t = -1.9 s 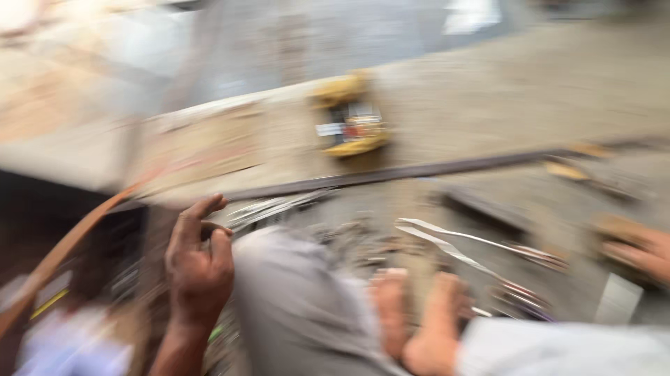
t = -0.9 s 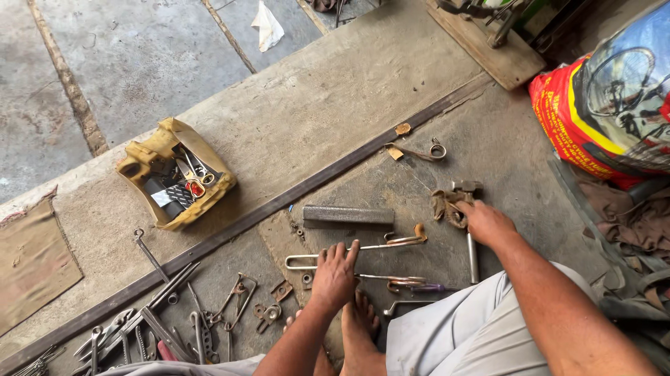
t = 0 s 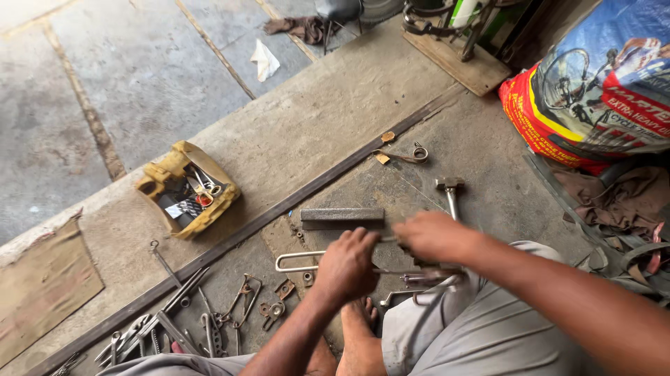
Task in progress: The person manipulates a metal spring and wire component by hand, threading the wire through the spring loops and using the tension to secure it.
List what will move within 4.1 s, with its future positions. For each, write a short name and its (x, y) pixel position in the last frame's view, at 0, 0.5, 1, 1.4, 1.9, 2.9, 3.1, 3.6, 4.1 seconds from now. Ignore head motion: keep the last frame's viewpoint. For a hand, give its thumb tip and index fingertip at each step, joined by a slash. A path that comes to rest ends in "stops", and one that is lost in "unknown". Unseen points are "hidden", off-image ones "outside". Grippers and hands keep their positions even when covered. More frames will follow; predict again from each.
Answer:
coiled steel wire saddle spring: (372, 261) (386, 273) (386, 231) (397, 248) (393, 266) (372, 240) (360, 218) (301, 227) (341, 235)
brown rag: (419, 254) (429, 243) (407, 217) (459, 192) (410, 267) (398, 269) (426, 219) (461, 239) (446, 224)
small tan sandpaper piece: (400, 224) (400, 224) (400, 224) (400, 224) (400, 224) (400, 224) (400, 224) (400, 224) (383, 191)
left hand: (368, 267)/(373, 238) (360, 272)/(372, 242) (389, 276)/(386, 257) (386, 281)/(388, 267) (384, 291)/(378, 278) (353, 256)/(348, 231) (348, 248)/(331, 226) (299, 249)/(285, 238) (331, 269)/(322, 254)
right hand: (416, 245)/(395, 227) (423, 248)/(429, 232) (403, 213)/(419, 196) (473, 188)/(464, 175) (424, 261)/(404, 238) (414, 254)/(408, 243) (443, 191)/(444, 180) (467, 220)/(467, 212) (414, 223)/(413, 214)

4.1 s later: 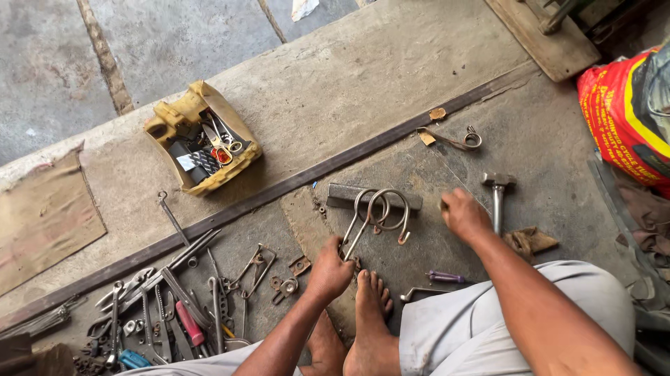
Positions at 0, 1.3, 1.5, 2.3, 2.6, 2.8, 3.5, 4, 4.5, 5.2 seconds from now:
coiled steel wire saddle spring: (362, 225) (360, 223) (361, 222) (364, 223) (367, 231) (368, 226) (395, 270) (419, 275) (400, 289) (386, 289)
small tan sandpaper piece: (444, 206) (443, 214) (443, 205) (523, 176) (454, 206) (462, 208) (470, 276) (507, 308) (421, 342) (405, 332)
left hand: (348, 261)/(339, 242) (350, 260)/(346, 244) (353, 264)/(347, 246) (355, 244)/(348, 237) (358, 244)/(351, 237) (357, 248)/(352, 247) (362, 277)/(379, 260) (383, 286)/(403, 267) (357, 287)/(380, 280) (367, 288)/(376, 285)
right hand: (442, 219)/(443, 209) (445, 205)/(456, 194) (451, 210)/(461, 208) (462, 178)/(473, 171) (451, 196)/(464, 197) (467, 204)/(466, 199) (474, 278)/(474, 275) (520, 284)/(515, 277) (428, 327)/(427, 319) (389, 330)/(386, 317)

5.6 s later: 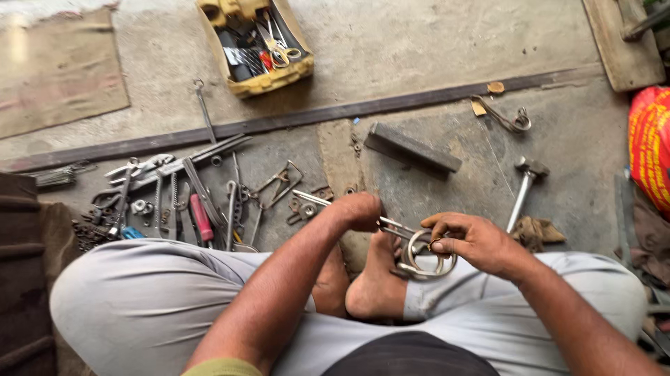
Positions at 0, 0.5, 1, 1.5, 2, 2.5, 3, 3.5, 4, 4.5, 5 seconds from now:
coiled steel wire saddle spring: (398, 232) (395, 232) (401, 226) (394, 220) (395, 221) (376, 196) (361, 206) (366, 234) (367, 235) stops
small tan sandpaper piece: (435, 242) (432, 232) (428, 222) (424, 213) (423, 201) hidden hidden hidden hidden hidden hidden
left hand: (374, 226)/(378, 225) (375, 224)/(384, 228) (374, 218)/(376, 219) (380, 216)/(374, 204) (362, 225)/(357, 224) (378, 194)/(360, 199) (395, 246)/(390, 241) (411, 310)/(401, 288) (410, 304)/(400, 294) stops
right hand: (432, 240)/(429, 238) (407, 274)/(404, 263) (440, 230)/(444, 230) (422, 222)/(422, 217) (417, 208)/(424, 207) (378, 200)/(386, 204) (381, 204)/(385, 203) (384, 202)/(385, 204) (369, 189)/(372, 192) (372, 197)/(375, 196) (371, 204)/(375, 203)

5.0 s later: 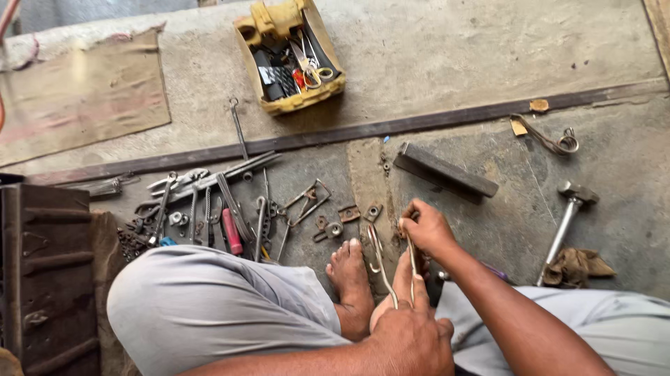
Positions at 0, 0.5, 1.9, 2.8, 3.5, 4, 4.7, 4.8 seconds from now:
coiled steel wire saddle spring: (398, 266) (400, 266) (405, 281) (454, 267) (414, 250) stops
small tan sandpaper piece: hidden hidden (421, 251) (481, 218) hidden hidden (481, 200) (460, 209)
left hand: (439, 342)/(429, 331) (436, 348)/(426, 329) (418, 238)/(376, 212) (450, 192)/(396, 170) (427, 174)/(412, 167) (418, 173)/(411, 170) (407, 179)/(398, 178) (408, 180)/(398, 180)
right hand: (400, 225)/(404, 224) (403, 220)/(409, 219) (417, 243)/(420, 242) (476, 208)/(480, 207) (448, 194)/(456, 194) (444, 188)/(454, 185) (488, 194)/(491, 189) (469, 201)/(469, 193)

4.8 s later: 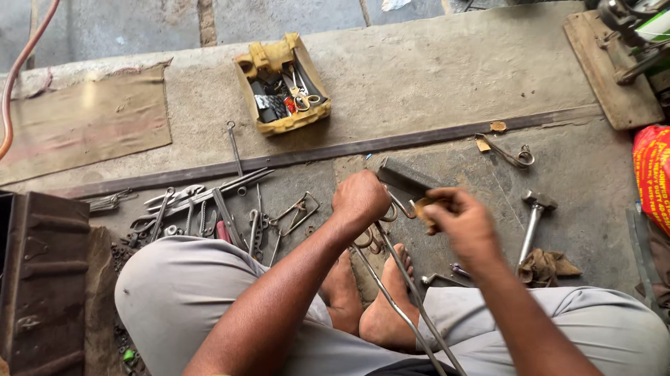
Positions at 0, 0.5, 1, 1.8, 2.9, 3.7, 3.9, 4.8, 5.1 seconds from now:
coiled steel wire saddle spring: (385, 256) (386, 256) (383, 261) (389, 257) (401, 268) (406, 265) (406, 268) stops
small tan sandpaper piece: (424, 213) (411, 216) (408, 205) (405, 219) (417, 224) (461, 236) (436, 233) (446, 239) (430, 229)
left hand: (379, 191)/(372, 193) (378, 195)/(374, 195) (382, 199)/(372, 200) (380, 202)/(372, 203) (395, 221)/(388, 219) (389, 211)/(392, 201) (393, 212)/(395, 199) (396, 223)/(400, 206) (398, 229)/(403, 205)
right hand: (430, 206)/(431, 199) (414, 212)/(409, 211) (407, 208)/(415, 213) (403, 224)/(403, 218) (415, 228)/(416, 223) (461, 235)/(464, 231) (440, 240)/(443, 234) (450, 234)/(451, 230) (428, 231)/(431, 229)

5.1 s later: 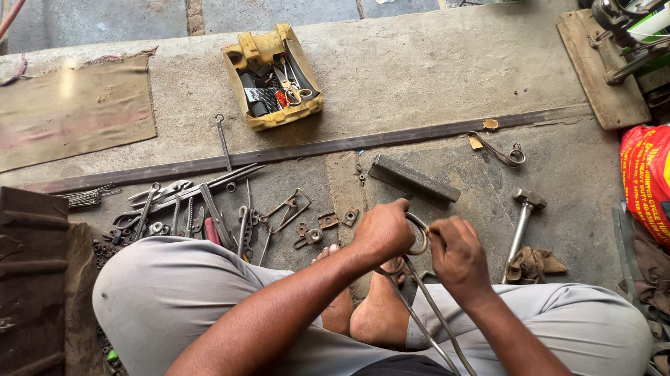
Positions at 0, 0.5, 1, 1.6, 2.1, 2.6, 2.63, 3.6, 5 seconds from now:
coiled steel wire saddle spring: (406, 274) (412, 261) (425, 266) (427, 264) (427, 266) (430, 262) (431, 263) (408, 270) (408, 275)
small tan sandpaper piece: (431, 231) (487, 190) (434, 252) (466, 191) (434, 247) (509, 221) (507, 225) (433, 240) (431, 238)
left hand: (398, 230)/(403, 206) (405, 210)/(403, 193) (425, 202)/(408, 209) (423, 210)/(417, 202) (420, 209)/(412, 208) (414, 211)/(406, 213) (414, 210)/(406, 213) (402, 218)/(399, 216) (403, 231)/(399, 228)
right hand: (429, 232)/(432, 231) (498, 179)/(499, 177) (436, 249)/(439, 245) (473, 185)/(474, 188) (429, 230)/(431, 230) (514, 209)/(521, 202) (511, 213)/(517, 207) (441, 244)/(445, 239) (414, 247)/(419, 240)

